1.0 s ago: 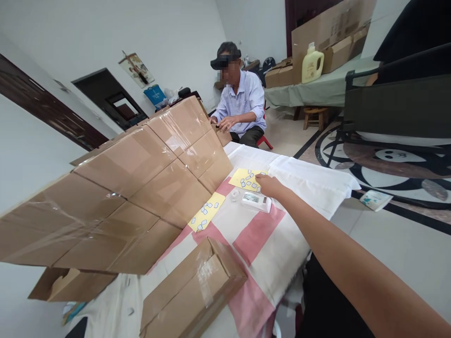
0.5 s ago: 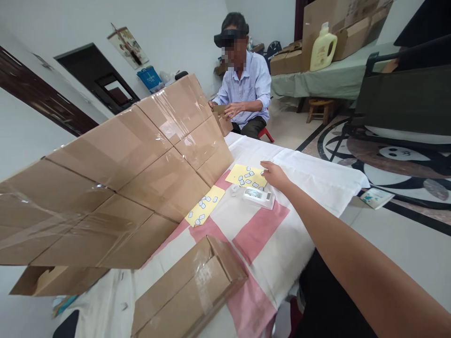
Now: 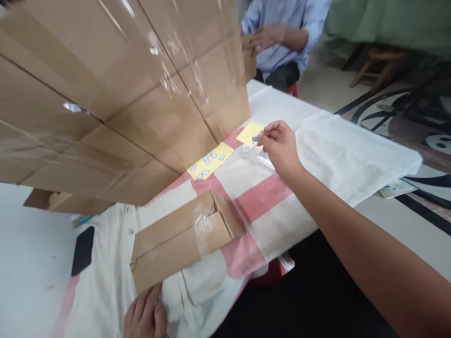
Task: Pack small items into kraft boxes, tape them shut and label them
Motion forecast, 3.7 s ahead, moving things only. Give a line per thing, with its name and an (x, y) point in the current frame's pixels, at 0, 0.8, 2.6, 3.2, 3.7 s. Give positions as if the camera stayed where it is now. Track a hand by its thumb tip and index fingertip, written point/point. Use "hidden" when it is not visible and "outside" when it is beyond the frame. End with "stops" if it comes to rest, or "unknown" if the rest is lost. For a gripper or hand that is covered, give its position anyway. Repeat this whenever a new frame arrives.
taped kraft box: (185, 240) (186, 232) (270, 242) (249, 251) (248, 255)
small blue-bordered label: (256, 139) (229, 199) (221, 261) (211, 256) (217, 260)
left hand: (157, 301)/(159, 282) (156, 304)/(157, 285) (222, 296)/(204, 271) (214, 267)/(204, 271) (211, 265)/(209, 266)
right hand: (259, 135)/(264, 131) (232, 202)/(232, 199) (232, 310)/(216, 267) (211, 255)/(209, 232) (212, 245)/(214, 243)

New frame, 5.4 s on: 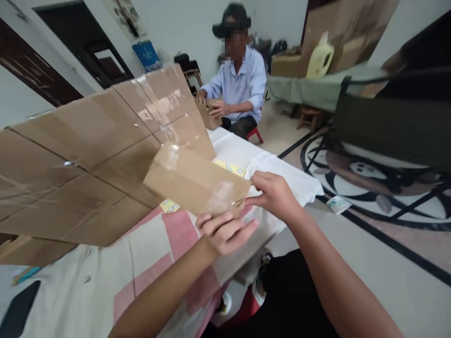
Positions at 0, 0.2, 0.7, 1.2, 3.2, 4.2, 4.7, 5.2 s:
taped kraft box: (196, 182) (258, 154) (260, 153) (258, 155) (221, 130) stops
kraft box with loose flaps: (28, 250) (28, 250) (28, 250) (28, 250) (28, 250) outside outside (109, 287)
blue snack packet: (27, 275) (27, 275) (27, 275) (27, 275) (27, 275) outside (49, 267) (118, 265)
left hand: (242, 223)/(252, 228) (281, 183)/(290, 181) (282, 168)/(290, 169) (239, 175)/(247, 169) (124, 212)/(120, 213) outside unknown
right hand: (239, 200)/(249, 193) (281, 176)/(297, 178) (283, 169)/(286, 172) (264, 174)/(297, 148) unknown

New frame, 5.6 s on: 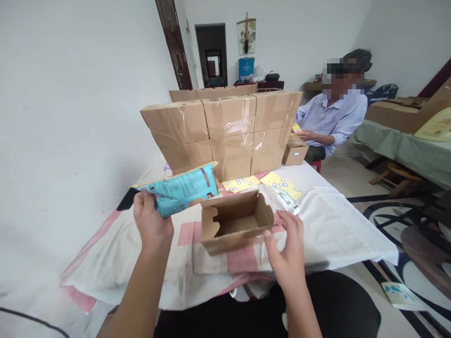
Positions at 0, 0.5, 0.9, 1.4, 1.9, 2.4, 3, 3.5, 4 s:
kraft box with loose flaps: (237, 223) (230, 232) (227, 229) (232, 224) (248, 218) (242, 223) (229, 218) (223, 212) (228, 209)
blue snack packet: (182, 190) (230, 221) (234, 225) (238, 228) (251, 231) (238, 228) (238, 228) hidden hidden
left hand: (154, 187)/(151, 198) (215, 207)/(209, 213) (217, 230)/(214, 233) (226, 229)/(217, 235) (250, 233)/(255, 231) (200, 226)/(213, 223) (205, 216)/(194, 193) (217, 224)/(217, 211) (221, 223)/(219, 206)
right hand: (269, 231)/(274, 215) (254, 223)/(253, 218) (252, 223)/(250, 219) (257, 222)/(253, 225) (263, 227)/(262, 220) (254, 233)/(265, 204) (249, 221)/(260, 195) (244, 209)/(235, 203) (307, 189)/(299, 186)

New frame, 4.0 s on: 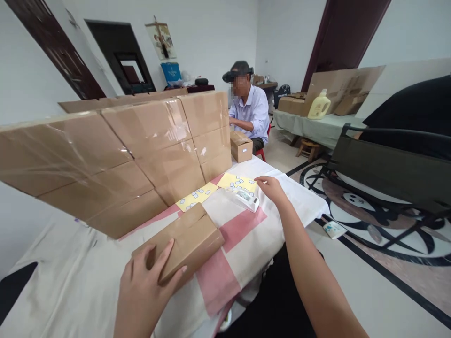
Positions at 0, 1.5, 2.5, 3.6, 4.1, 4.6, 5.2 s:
left hand: (179, 264)/(171, 242) (183, 255)/(177, 233) (182, 252)/(176, 229) unknown
right hand: (257, 181)/(251, 181) (253, 196)/(239, 194) (247, 196)/(238, 195) (237, 179)/(238, 178) (243, 173)/(240, 180) (246, 174)/(240, 180) (248, 177)/(244, 179)

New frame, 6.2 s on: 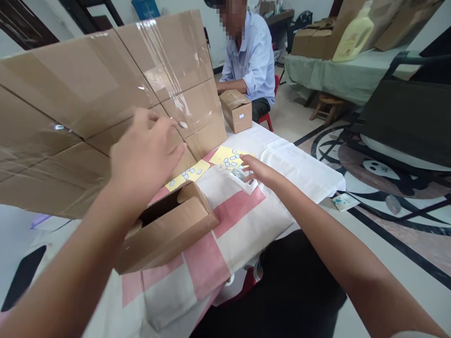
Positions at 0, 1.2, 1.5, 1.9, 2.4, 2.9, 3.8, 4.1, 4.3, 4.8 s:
strip of clear tape: hidden hidden hidden (251, 177) (257, 181) (264, 185) (279, 192) (279, 193) (278, 191) (272, 180)
right hand: (238, 155)/(236, 159) (233, 139)/(232, 153) (237, 148)/(238, 166) (250, 176)/(251, 176) (260, 182)/(257, 176) (274, 191)/(272, 185) (301, 200)/(304, 195) (301, 203)/(303, 196) (301, 204)/(297, 197) (281, 173)/(280, 174)

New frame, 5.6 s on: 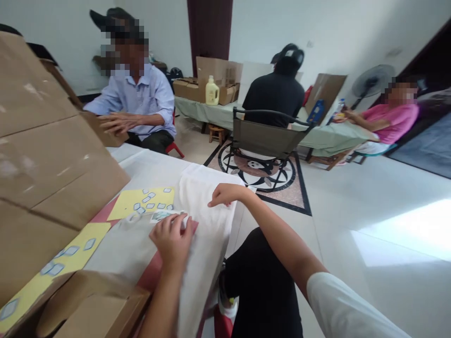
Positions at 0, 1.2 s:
right hand: (208, 208)/(218, 206) (186, 211)/(186, 211)

